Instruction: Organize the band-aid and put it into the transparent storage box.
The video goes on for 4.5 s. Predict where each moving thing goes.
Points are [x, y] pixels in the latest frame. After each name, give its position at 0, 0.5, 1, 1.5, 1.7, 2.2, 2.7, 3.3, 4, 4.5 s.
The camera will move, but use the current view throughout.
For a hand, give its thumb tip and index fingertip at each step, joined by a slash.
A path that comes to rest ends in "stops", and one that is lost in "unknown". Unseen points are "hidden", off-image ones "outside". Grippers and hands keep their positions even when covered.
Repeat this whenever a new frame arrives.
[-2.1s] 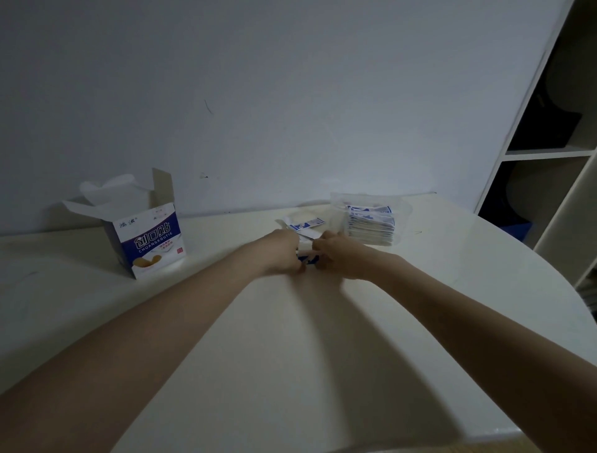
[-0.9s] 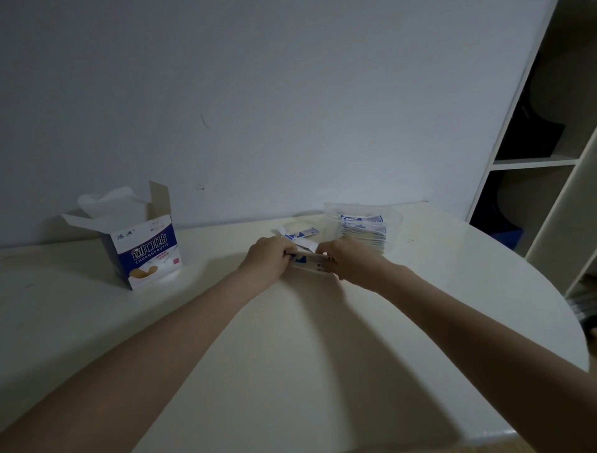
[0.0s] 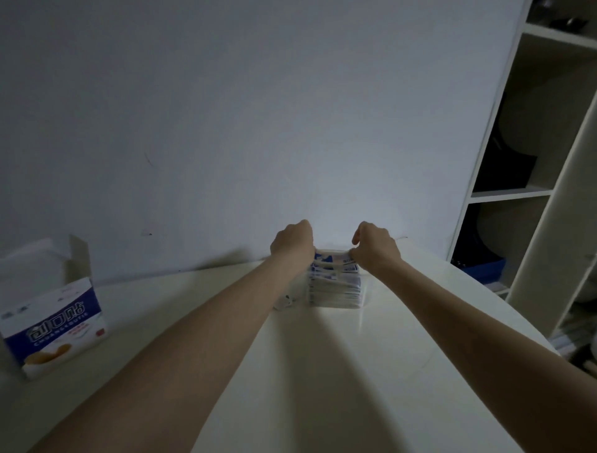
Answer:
bunch of wrapped band-aids: [333, 259] [336, 267] [331, 271] stops
small bunch of wrapped band-aids: [284, 301] [284, 301] [284, 301] [245, 315] [251, 320] [267, 328] [263, 306] [268, 345] [278, 303] [279, 280]
left hand: [302, 245]/[303, 236] [317, 252]/[308, 256] [264, 245]/[270, 245] [235, 320]/[244, 308] [240, 322]/[240, 318] [231, 312]/[230, 316] [226, 303]/[231, 294] [235, 332]/[230, 327] [214, 307]/[202, 313] [251, 315]/[248, 299]
right hand: [357, 250]/[355, 241] [364, 257]/[364, 258] [315, 229]/[310, 234] [267, 306]/[265, 306] [272, 306]/[269, 307] [303, 332]/[293, 326] [261, 298]/[261, 308] [271, 337]/[273, 330] [278, 295]/[276, 304] [285, 271]/[284, 259]

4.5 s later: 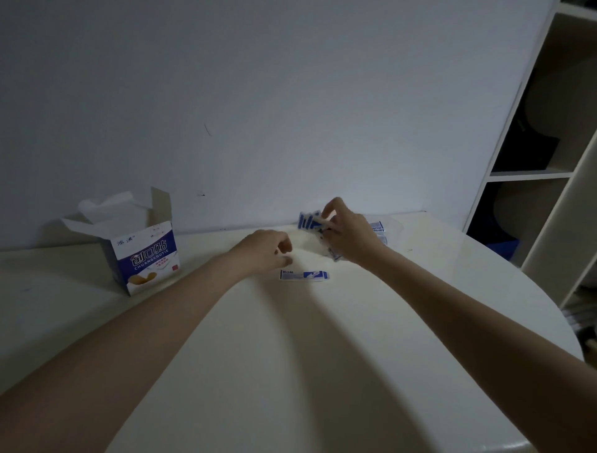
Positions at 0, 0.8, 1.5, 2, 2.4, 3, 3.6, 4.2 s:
small bunch of wrapped band-aids: [322, 229] [328, 256] [322, 275] [327, 275] [332, 251] [369, 215] [367, 227] [363, 226]
left hand: [294, 260]/[291, 249] [301, 258]/[297, 250] [303, 275]/[306, 277] [301, 274]/[306, 275] [312, 255]/[310, 257] [349, 209]/[346, 206] [355, 225]/[343, 224] [339, 206]/[337, 214]
right hand: [325, 224]/[323, 215] [326, 258]/[322, 255] [332, 277]/[329, 268] [346, 275]/[346, 280] [353, 252]/[349, 254] [387, 209]/[389, 206] [380, 219]/[385, 216] [385, 218]/[392, 216]

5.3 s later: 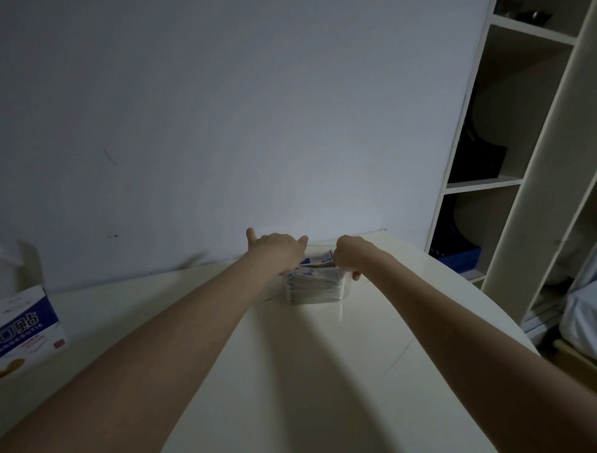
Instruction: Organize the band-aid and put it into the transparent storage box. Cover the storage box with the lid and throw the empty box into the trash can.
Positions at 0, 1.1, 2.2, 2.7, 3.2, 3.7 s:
blue and white cardboard band-aid box: [24, 327] [24, 327] [24, 327] [24, 327] [313, 256] outside
clear lid with purple handle: [318, 248] [305, 221] [239, 232] [239, 227] stops
transparent plastic storage box: [314, 283] [314, 283] [248, 263] [237, 254] stops
left hand: [283, 236]/[289, 231] [250, 187]/[266, 203] [228, 224]/[219, 237] [72, 254]/[45, 195] [304, 243]/[305, 222] outside
right hand: [343, 257]/[344, 263] [349, 194]/[339, 204] [261, 265]/[250, 238] [198, 248]/[190, 213] [330, 261]/[338, 246] outside

